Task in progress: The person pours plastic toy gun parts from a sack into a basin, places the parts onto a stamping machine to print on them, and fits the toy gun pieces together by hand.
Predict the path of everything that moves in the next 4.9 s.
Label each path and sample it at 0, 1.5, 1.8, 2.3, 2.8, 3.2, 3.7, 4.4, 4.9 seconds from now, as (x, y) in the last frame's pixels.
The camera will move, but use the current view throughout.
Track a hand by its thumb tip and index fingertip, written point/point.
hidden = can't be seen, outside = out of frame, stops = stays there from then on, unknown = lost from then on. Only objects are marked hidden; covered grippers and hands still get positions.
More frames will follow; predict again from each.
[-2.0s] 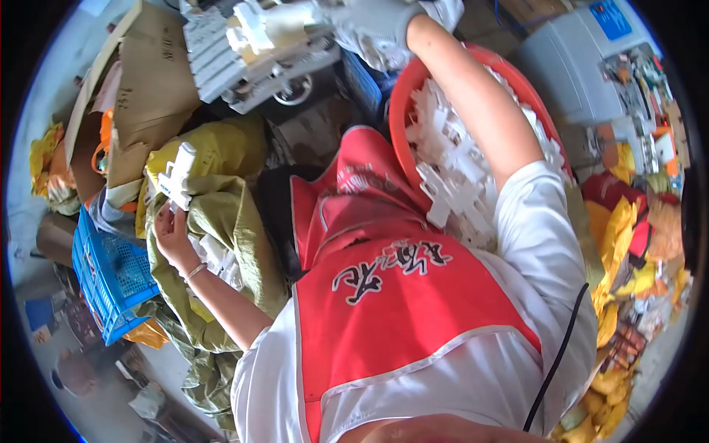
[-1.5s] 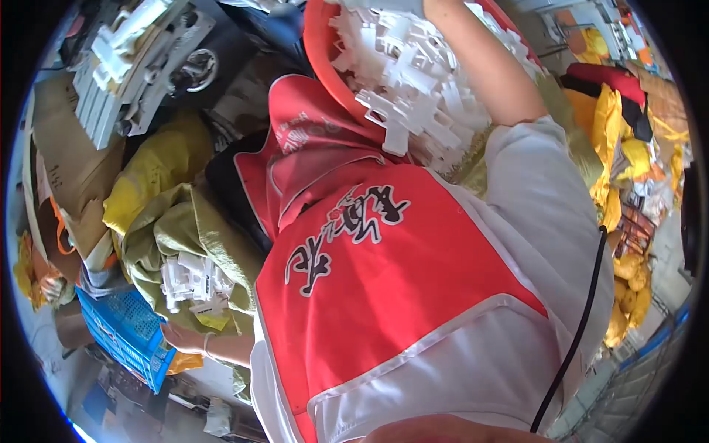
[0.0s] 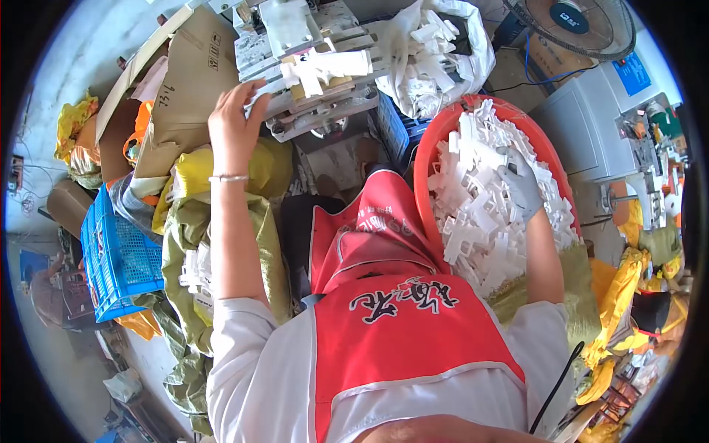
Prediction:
white plastic toy gun part: (323, 69) (192, 265) (182, 288) (179, 298) (179, 298) hidden hidden hidden hidden
white plastic toy gun part: (487, 153) (316, 65) (316, 65) (316, 65) (316, 65) (316, 65) (316, 65) (317, 68) (225, 123)
white plastic toy gun part: hidden hidden hidden hidden hidden hidden hidden (470, 129) (318, 63)
left hand: (262, 95)/(256, 84) (192, 278)/(181, 275) (210, 266)/(201, 262) (234, 245)/(231, 242) (237, 248)/(235, 245) (248, 229)/(249, 222) (249, 215)/(251, 212) (281, 89)/(273, 71) (212, 157)/(205, 148)
right hand: (499, 169)/(497, 154) (450, 252)/(442, 237) (448, 228)/(442, 217) (446, 187)/(441, 173) (443, 179)/(437, 169) (458, 181)/(454, 171) (489, 200)/(499, 182) (476, 154)/(476, 140) (351, 70)/(332, 50)

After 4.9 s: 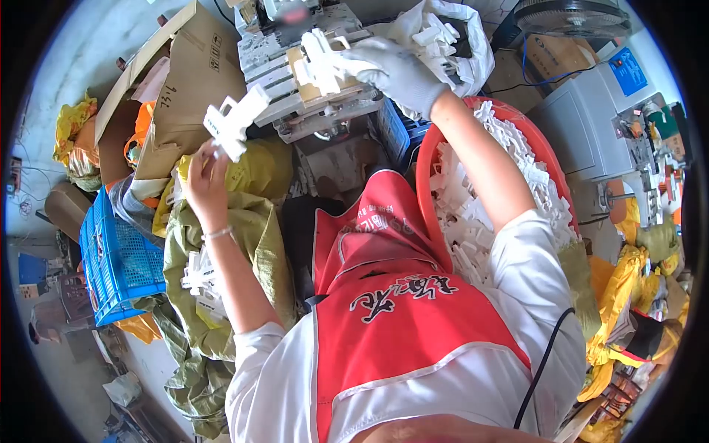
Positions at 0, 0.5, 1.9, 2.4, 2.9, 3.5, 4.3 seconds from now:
white plastic toy gun part: (235, 120) (201, 215) hidden hidden hidden hidden hidden
white plastic toy gun part: (330, 61) (324, 66) (329, 66) (238, 103) (209, 210) (218, 230) hidden
white plastic toy gun part: hidden hidden (472, 146) (343, 57) (338, 72) stops
left hand: (222, 155)/(214, 146) (194, 248)/(187, 243) (288, 90)/(281, 70) (224, 140)/(214, 128) (208, 241)/(198, 236) (254, 228)/(244, 219) (260, 205)/(257, 198)
right hand: (367, 69)/(349, 48) (489, 135)/(484, 123) (477, 166)/(478, 145) (375, 69)/(364, 43) (421, 100)/(416, 78) (488, 165)/(500, 152) (486, 157)/(493, 141)

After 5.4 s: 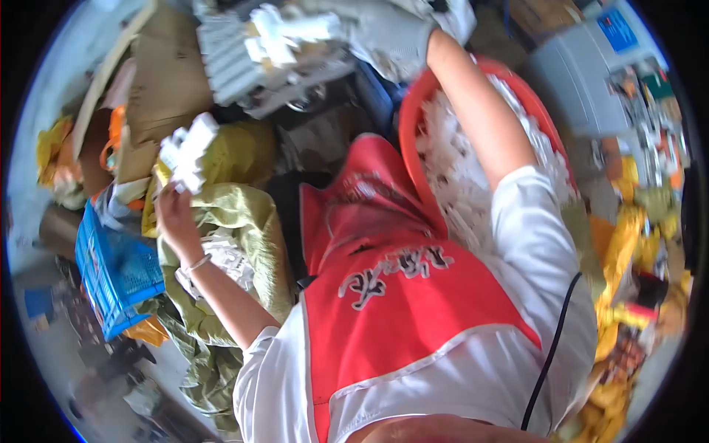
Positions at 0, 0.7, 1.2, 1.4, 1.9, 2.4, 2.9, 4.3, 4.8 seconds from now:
white plastic toy gun part: (286, 33) (290, 35) (290, 35) (290, 35) (239, 22) (177, 131) (162, 246) hidden hidden
white plastic toy gun part: hidden hidden hidden (472, 108) (363, 14) (283, 35) hidden (294, 30) (228, 40)
white plastic toy gun part: hidden hidden hidden hidden hidden hidden hidden (460, 90) outside
left hand: (182, 194)/(172, 185) (188, 234)/(186, 228) (208, 181)/(208, 178) (219, 112)/(215, 101) (216, 60)/(206, 47) (172, 174)/(166, 167) (172, 276)/(165, 272) (259, 51)/(246, 32) (205, 78)/(195, 69)
right hand: (340, 25)/(313, 8) (471, 123)/(483, 112) (497, 149)/(498, 138) (490, 125)/(489, 111) (423, 33)/(409, 18) (348, 16)/(328, 2) (437, 137)/(432, 121) (487, 113)/(485, 94) (368, 14)/outside

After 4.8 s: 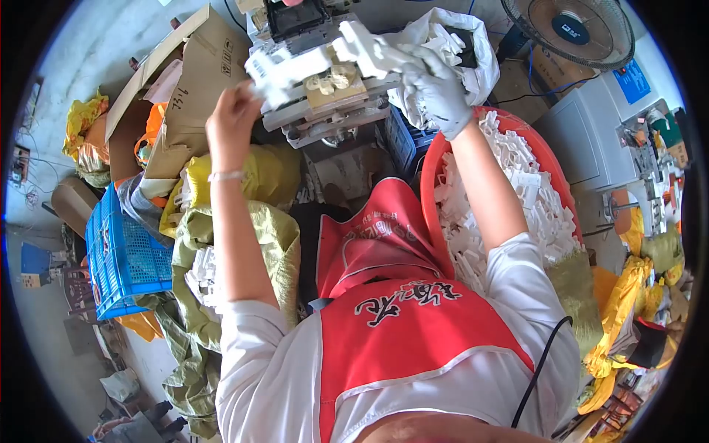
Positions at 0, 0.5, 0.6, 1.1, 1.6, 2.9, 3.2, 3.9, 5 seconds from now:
white plastic toy gun part: (282, 72) (212, 181) (198, 222) hidden hidden hidden hidden hidden hidden
white plastic toy gun part: (371, 50) (336, 75) (336, 75) (336, 75) (336, 75) (241, 158) (210, 230) hidden hidden
white plastic toy gun part: hidden hidden hidden hidden (474, 149) (333, 71) (340, 76) stops
left hand: (258, 102)/(250, 92) (202, 220)/(198, 214) (192, 254)/(185, 246) (253, 311)/(248, 304) (250, 192)/(246, 187) (225, 192)/(214, 181) (200, 259)/(191, 252) (236, 223)/(235, 218) (312, 89)/(296, 66)
right hand: (406, 71)/(401, 50) (414, 89)/(404, 80) (470, 131)/(460, 123) (485, 231)/(490, 215) (487, 171)/(486, 158) (368, 78)/(350, 61) (475, 145)/(471, 137) (456, 201)/(455, 182) (479, 170)/(480, 153)

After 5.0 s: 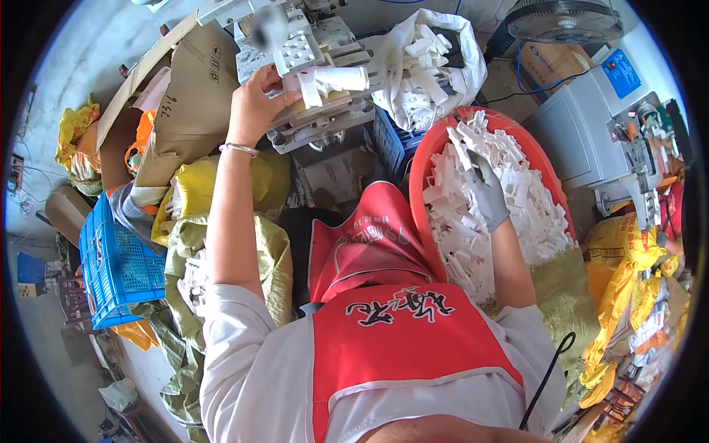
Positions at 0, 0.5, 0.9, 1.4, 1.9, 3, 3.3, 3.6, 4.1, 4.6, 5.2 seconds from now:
white plastic toy gun part: (328, 82) (235, 152) (204, 228) hidden hidden hidden hidden hidden hidden hidden hidden
white plastic toy gun part: (463, 146) (320, 70) (315, 77) (315, 77) (315, 77) (325, 80) (291, 78) (235, 151) (195, 241) hidden hidden
white plastic toy gun part: hidden hidden hidden hidden hidden (482, 151) (391, 71) (318, 76) stops
left hand: (296, 94)/(280, 71) (217, 184)/(203, 168) (198, 255)/(184, 243) (189, 259)/(187, 251) (216, 246)/(215, 241) (294, 96)/(285, 75) (262, 107)/(251, 94) (221, 183)/(211, 173) (191, 268)/(183, 262) (194, 274)/(194, 268) (232, 193)/(232, 190)
right hand: (466, 170)/(467, 153) (346, 76)/(334, 56) (388, 79)/(379, 58) (459, 230)/(455, 219) (490, 186)/(496, 185) (501, 163)/(498, 152) (440, 89)/(432, 76) (345, 78)/(340, 62) (462, 167)/(464, 163) (456, 199)/(450, 177) (461, 203)/(462, 173)

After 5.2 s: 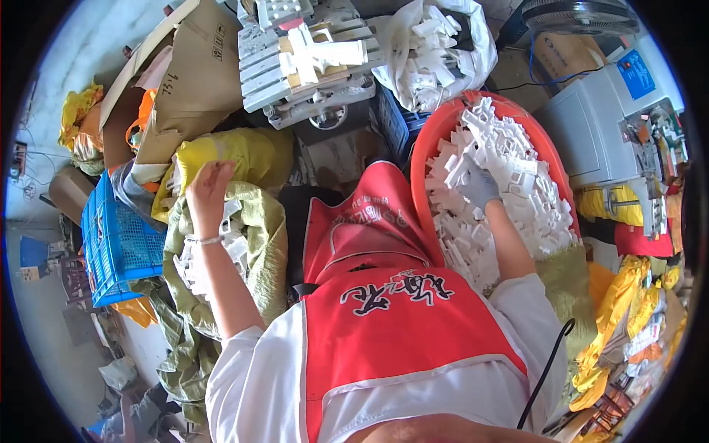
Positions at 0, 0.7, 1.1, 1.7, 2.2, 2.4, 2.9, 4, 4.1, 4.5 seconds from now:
white plastic toy gun part: (319, 53) (324, 54) (248, 105) (184, 235) hidden hidden hidden hidden hidden hidden
white plastic toy gun part: (463, 164) (478, 122) (322, 44) (317, 55) (317, 55) (317, 55) (317, 55) (255, 94) (234, 125) (185, 210)
white plastic toy gun part: hidden hidden hidden hidden hidden hidden hidden (350, 41) (315, 42) (301, 70)
left hand: (225, 168)/(226, 165) (290, 69)/(275, 48) (223, 138)/(210, 122) (175, 255)/(165, 247) (205, 228)/(203, 222) (211, 218)/(211, 213) (226, 190)/(226, 185) (232, 127)/(220, 113) (215, 158)/(204, 146) (180, 245)/(172, 235)
right hand: (463, 188)/(466, 157) (474, 143)/(478, 123) (349, 56)/(337, 35) (459, 151)/(459, 145) (455, 177)/(456, 170) (484, 159)/(485, 155) (447, 193)/(449, 177) (379, 58)/(370, 36) (349, 50)/(336, 30) (401, 77)/(393, 56)

